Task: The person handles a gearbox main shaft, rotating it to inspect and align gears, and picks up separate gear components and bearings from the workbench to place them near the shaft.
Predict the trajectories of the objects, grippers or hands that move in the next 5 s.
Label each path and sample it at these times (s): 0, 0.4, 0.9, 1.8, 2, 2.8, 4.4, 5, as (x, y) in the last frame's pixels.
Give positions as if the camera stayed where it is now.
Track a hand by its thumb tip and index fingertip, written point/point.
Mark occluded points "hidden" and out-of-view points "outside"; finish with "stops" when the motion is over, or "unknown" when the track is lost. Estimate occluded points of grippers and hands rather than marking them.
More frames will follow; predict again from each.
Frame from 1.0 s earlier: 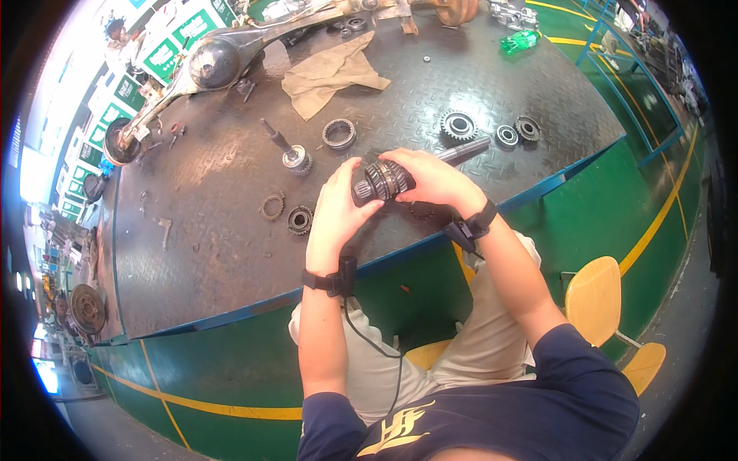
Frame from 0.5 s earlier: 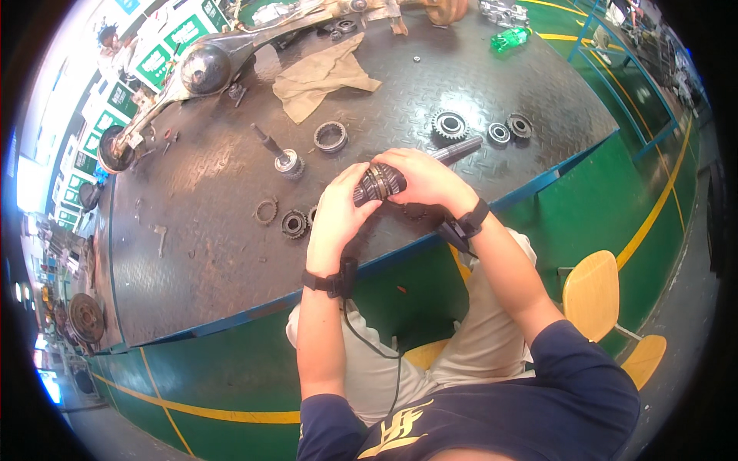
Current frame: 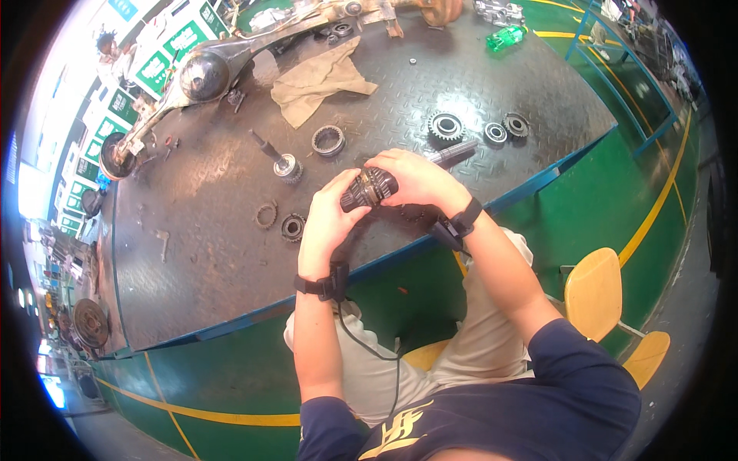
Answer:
right hand: (387, 199)/(369, 167) (380, 203)/(362, 172) (377, 204)/(360, 176) (389, 202)/(371, 165) (416, 190)/(409, 149) (383, 200)/(367, 170) (381, 203)/(362, 170) (376, 205)/(359, 175)

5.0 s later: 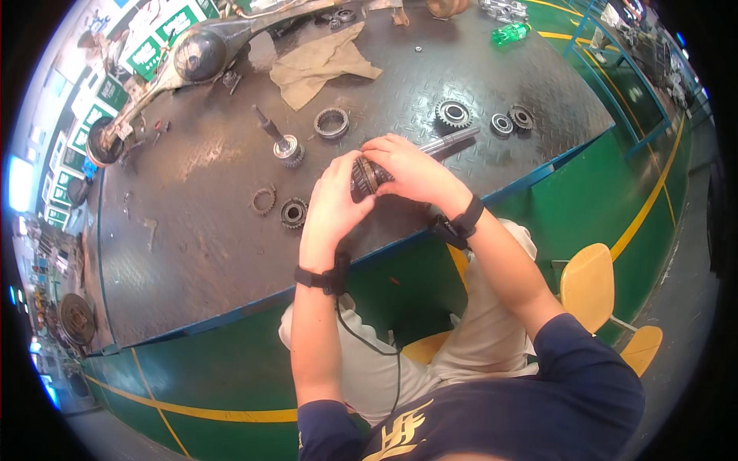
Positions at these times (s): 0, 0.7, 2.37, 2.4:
left hand: (372, 192)/(361, 154) (370, 191)/(364, 155) (329, 199)/(324, 172) (328, 199)/(322, 175)

